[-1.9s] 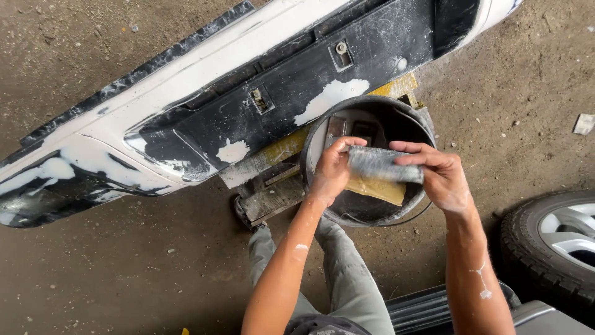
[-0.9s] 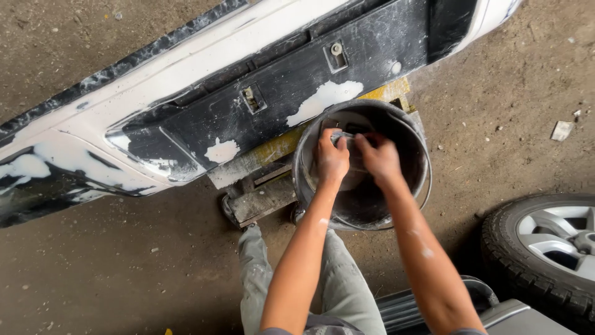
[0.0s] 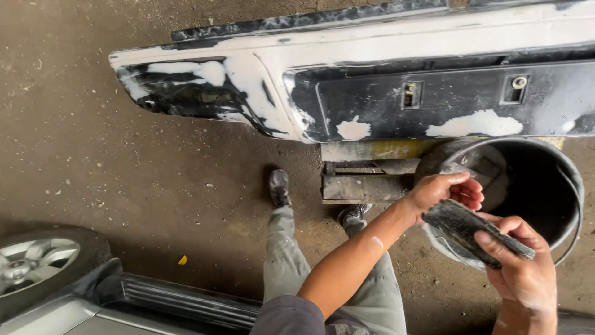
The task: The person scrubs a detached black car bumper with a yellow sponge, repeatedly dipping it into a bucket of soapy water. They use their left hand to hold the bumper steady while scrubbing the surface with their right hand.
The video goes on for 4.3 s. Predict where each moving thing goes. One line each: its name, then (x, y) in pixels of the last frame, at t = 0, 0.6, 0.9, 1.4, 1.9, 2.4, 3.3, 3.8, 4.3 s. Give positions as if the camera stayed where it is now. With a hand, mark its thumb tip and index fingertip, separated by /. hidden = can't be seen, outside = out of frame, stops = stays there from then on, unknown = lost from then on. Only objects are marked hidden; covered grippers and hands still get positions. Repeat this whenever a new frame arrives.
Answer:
folded yellow and gray sanding pad: (474, 233) (285, 129) (266, 99) (289, 154) (290, 148) (290, 145) (289, 145) (278, 143) (301, 155)
left hand: (463, 170)/(474, 186) (236, 59)/(227, 44) (228, 57)/(221, 45) (234, 62)/(226, 49) stops
right hand: (483, 231)/(495, 236) (279, 136)/(298, 114) (259, 111)/(283, 95) (279, 147)/(298, 127) (293, 152)/(309, 126) (294, 152)/(304, 123) (289, 149)/(302, 122) (267, 137)/(292, 123) (288, 148)/(319, 151)

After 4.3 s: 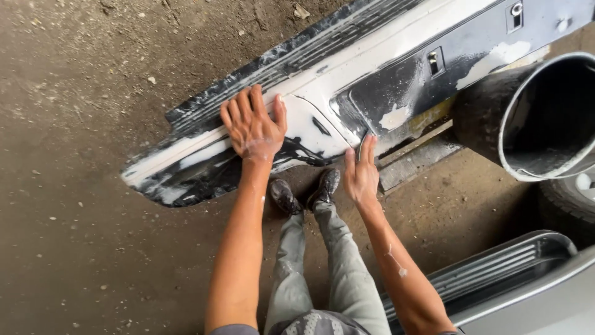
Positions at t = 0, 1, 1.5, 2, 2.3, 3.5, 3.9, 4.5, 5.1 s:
folded yellow and gray sanding pad: (363, 149) (340, 121) (355, 152) (363, 150) (403, 162) (345, 121) (341, 121) (339, 113) (335, 110)
right hand: (353, 149)/(373, 136) (338, 135)/(348, 113) (352, 151)/(358, 128) (363, 160)/(360, 134) (406, 157)/(411, 147) (343, 136)/(346, 118) (350, 133)/(345, 107) (354, 118)/(345, 91) (345, 120)/(341, 98)

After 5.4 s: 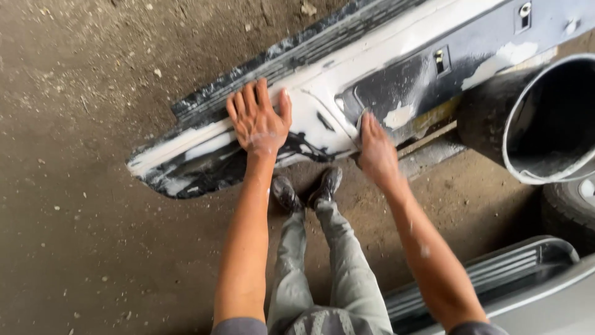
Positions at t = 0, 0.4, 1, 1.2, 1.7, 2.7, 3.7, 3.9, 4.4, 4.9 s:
folded yellow and gray sanding pad: (363, 130) (362, 148) (339, 120) (354, 134) (352, 118) (363, 147) (365, 135) (356, 141) (359, 157) (375, 146)
right hand: (374, 158)/(369, 122) (366, 162)/(371, 128) (353, 150)/(355, 116) (355, 144)/(356, 112) (362, 145)/(355, 113) (363, 159)/(369, 125) (371, 142)/(371, 118) (370, 157)/(364, 127) (367, 159)/(369, 131) (382, 167)/(383, 134)

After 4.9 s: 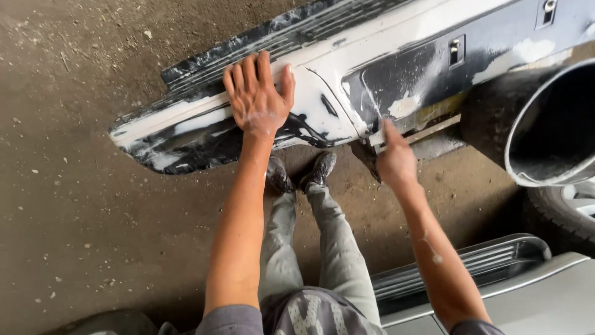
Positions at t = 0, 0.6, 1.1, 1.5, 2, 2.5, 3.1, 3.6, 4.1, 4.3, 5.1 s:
folded yellow and gray sanding pad: (381, 136) (356, 100) (343, 101) (348, 101) (345, 94) (341, 88) (348, 82) (342, 88) (344, 77) (347, 93) (378, 147)
left hand: (288, 71)/(266, 59) (288, 71)/(265, 60) (286, 72)/(263, 59) (284, 66)/(261, 54) (274, 63)/(251, 46) (272, 56)/(250, 39) (266, 66)/(247, 49) (264, 66)/(244, 47) (262, 57)/(243, 39) (262, 62)/(243, 43) (288, 88)/(276, 51)
right hand: (386, 158)/(390, 124) (357, 133)/(360, 100) (346, 112)/(348, 87) (353, 106)/(350, 84) (349, 104)/(354, 81) (346, 104)/(346, 74) (350, 91)/(340, 79) (337, 101)/(332, 80) (342, 100)/(335, 65) (362, 107)/(362, 85) (382, 154)/(383, 130)

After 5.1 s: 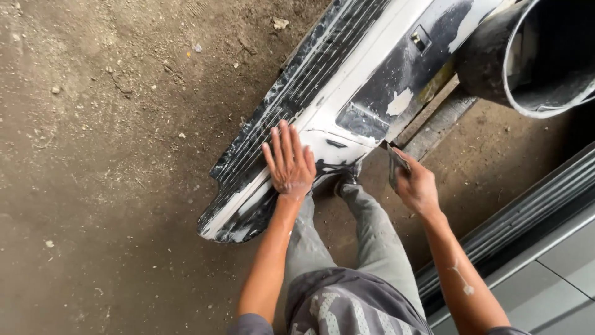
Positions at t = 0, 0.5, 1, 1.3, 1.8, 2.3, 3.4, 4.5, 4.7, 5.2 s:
folded yellow and gray sanding pad: (395, 166) (546, 153) (534, 38) (529, 36) outside (501, 87) (364, 132) (420, 114) (432, 100) (439, 117)
left hand: (308, 148)/(291, 127) (348, 134)/(316, 118) (401, 102)/(376, 89) (406, 101)/(384, 87) (417, 97)/(391, 84) (381, 100)/(379, 80) (345, 123)/(328, 105) (342, 116)/(331, 99) stops
right hand: (400, 171)/(395, 151) (545, 149)/(546, 144) (544, 19)/(534, 17) (538, 10)/(527, 14) outside (497, 79)/(481, 76) (382, 148)/(369, 121) (416, 96)/(434, 91) (417, 89)/(433, 89) (425, 105)/(430, 105)

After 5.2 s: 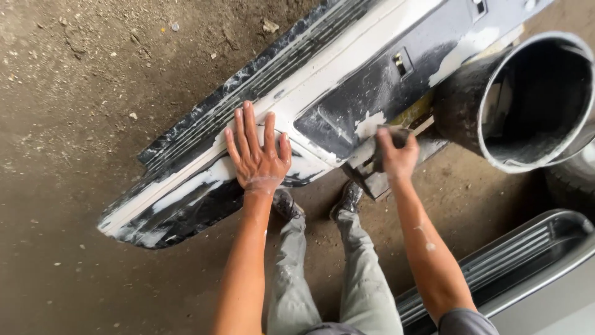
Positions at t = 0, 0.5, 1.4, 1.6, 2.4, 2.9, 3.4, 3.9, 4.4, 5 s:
folded yellow and gray sanding pad: (391, 144) (401, 115) (387, 127) (375, 140) (377, 140) (401, 124) (383, 138) (376, 140) (408, 117) (404, 122)
right hand: (378, 130)/(384, 131) (384, 107)/(397, 108) (371, 119)/(389, 121) (366, 128)/(383, 128) (366, 130)/(375, 133) (382, 115)/(387, 119) (375, 128)/(384, 131) (374, 126)/(379, 128) (391, 110)/(395, 114) (381, 121)/(388, 124)

